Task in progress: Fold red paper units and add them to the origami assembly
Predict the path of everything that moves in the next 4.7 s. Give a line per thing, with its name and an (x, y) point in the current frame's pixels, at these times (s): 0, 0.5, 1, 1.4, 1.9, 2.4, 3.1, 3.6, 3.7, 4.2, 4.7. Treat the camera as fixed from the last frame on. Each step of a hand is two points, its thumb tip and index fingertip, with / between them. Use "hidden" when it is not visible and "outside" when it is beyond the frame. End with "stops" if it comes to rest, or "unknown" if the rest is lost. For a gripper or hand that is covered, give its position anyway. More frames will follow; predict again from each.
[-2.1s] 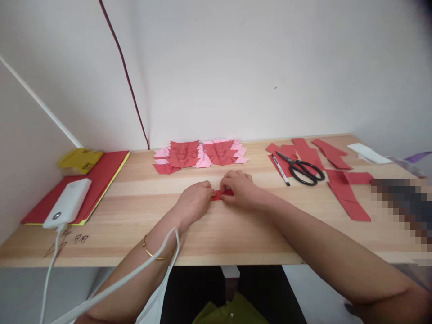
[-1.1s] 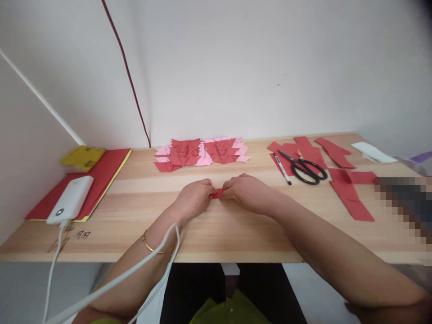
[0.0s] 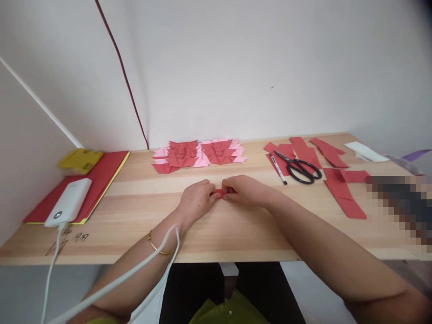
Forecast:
folded red paper strip: (219, 193) (217, 194) (214, 195) (210, 196) (218, 194) (216, 194) (217, 194) (219, 194) (219, 193) (214, 194) (213, 195)
left hand: (218, 193)/(212, 199) (206, 196)/(213, 196) (199, 197)/(217, 195) (206, 199)/(215, 199) (205, 198)/(215, 198) (214, 196)/(213, 199) (211, 196)/(210, 196) (209, 197)/(212, 194) (209, 197)/(212, 194) (204, 198)/(213, 194) (199, 195)/(200, 193)
right hand: (228, 195)/(230, 196) (230, 196)/(229, 197) (228, 193)/(220, 197) (222, 199)/(214, 204) (240, 197)/(235, 204) (222, 193)/(226, 194) (225, 197)/(227, 198) (239, 194)/(241, 193) (237, 189)/(237, 189) (225, 196)/(219, 196) (226, 196)/(220, 196)

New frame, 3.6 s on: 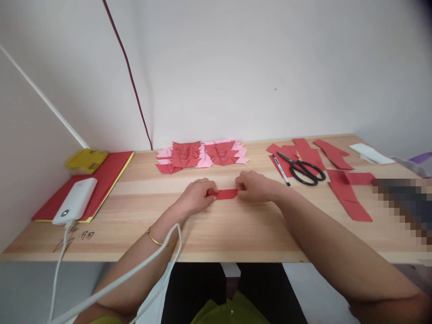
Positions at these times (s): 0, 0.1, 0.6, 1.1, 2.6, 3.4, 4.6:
folded red paper strip: (222, 194) (222, 194) (217, 195) (217, 195) (221, 189) (218, 192) (218, 177)
left hand: (212, 197)/(215, 195) (212, 197)/(215, 195) (207, 198)/(216, 194) (203, 195)/(204, 193) (210, 194)/(208, 196) (212, 196)/(209, 192) (217, 179)/(213, 184)
right hand: (242, 194)/(244, 194) (240, 190)/(241, 190) (228, 196)/(222, 196) (229, 197)/(223, 196) (233, 191)/(233, 186) (227, 195)/(230, 190) (223, 175)/(225, 181)

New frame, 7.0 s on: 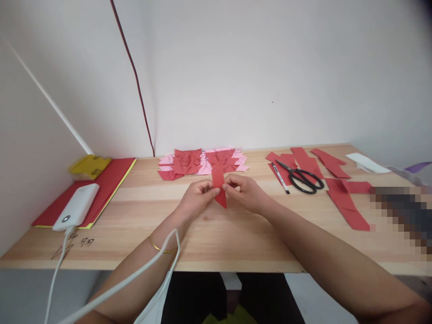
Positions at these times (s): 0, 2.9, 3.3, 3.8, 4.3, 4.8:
folded red paper strip: (219, 185) (225, 179) (223, 185) (224, 195) (224, 194) (221, 190)
left hand: (222, 191)/(220, 191) (224, 200)/(219, 207) (222, 191)/(220, 193) (223, 196)/(219, 203) (222, 195)/(217, 202) (221, 191)/(217, 196)

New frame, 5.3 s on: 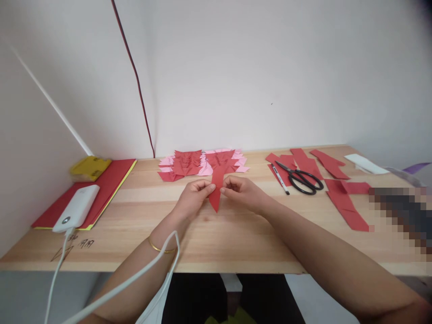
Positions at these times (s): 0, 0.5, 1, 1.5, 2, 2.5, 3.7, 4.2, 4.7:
left hand: (217, 187)/(217, 191) (221, 193)/(218, 196) (221, 192)/(218, 195) (220, 191)/(217, 197) (211, 180)/(211, 188) (218, 188)/(215, 194) (216, 186)/(214, 190) (218, 190)/(218, 189) (220, 191)/(218, 191)
right hand: (221, 190)/(227, 193) (225, 188)/(227, 191) (224, 189)/(227, 191) (223, 188)/(226, 191) (226, 187)/(225, 188) (227, 180)/(227, 182) (225, 185)/(227, 191) (224, 185)/(224, 191) (223, 186)/(222, 193)

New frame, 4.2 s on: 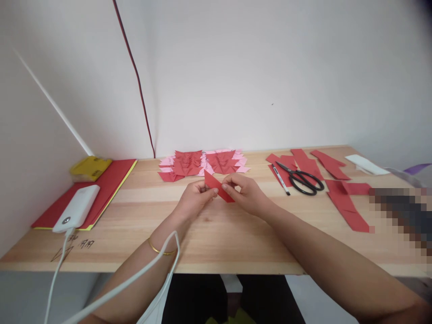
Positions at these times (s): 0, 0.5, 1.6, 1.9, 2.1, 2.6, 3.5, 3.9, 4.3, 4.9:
folded red paper strip: (217, 187) (216, 187) (220, 198) (219, 199) (221, 202) (224, 200) stops
left hand: (219, 190)/(219, 190) (220, 191)/(219, 192) (215, 193)/(219, 196) (213, 194)/(218, 195) (213, 194)/(218, 189) (220, 203)/(225, 204) (222, 211)/(226, 207) (221, 214)/(228, 209) (222, 212)/(225, 212) (222, 210)/(223, 212)
right hand: (225, 186)/(225, 191) (223, 187)/(222, 193) (224, 194)/(223, 198) (227, 195)/(227, 199) (227, 197)/(229, 200) (229, 193)/(228, 194) (236, 197)/(238, 200) (237, 200)/(237, 200) (229, 200)/(236, 200) (230, 200)/(236, 200)

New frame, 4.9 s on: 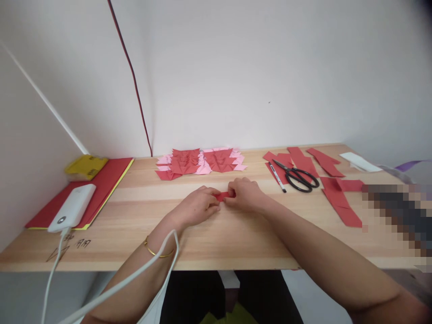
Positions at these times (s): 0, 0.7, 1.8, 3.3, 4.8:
left hand: (219, 208)/(221, 210) (219, 208)/(221, 210) (220, 208)/(220, 211) (212, 203)/(213, 194) (213, 184)/(207, 188)

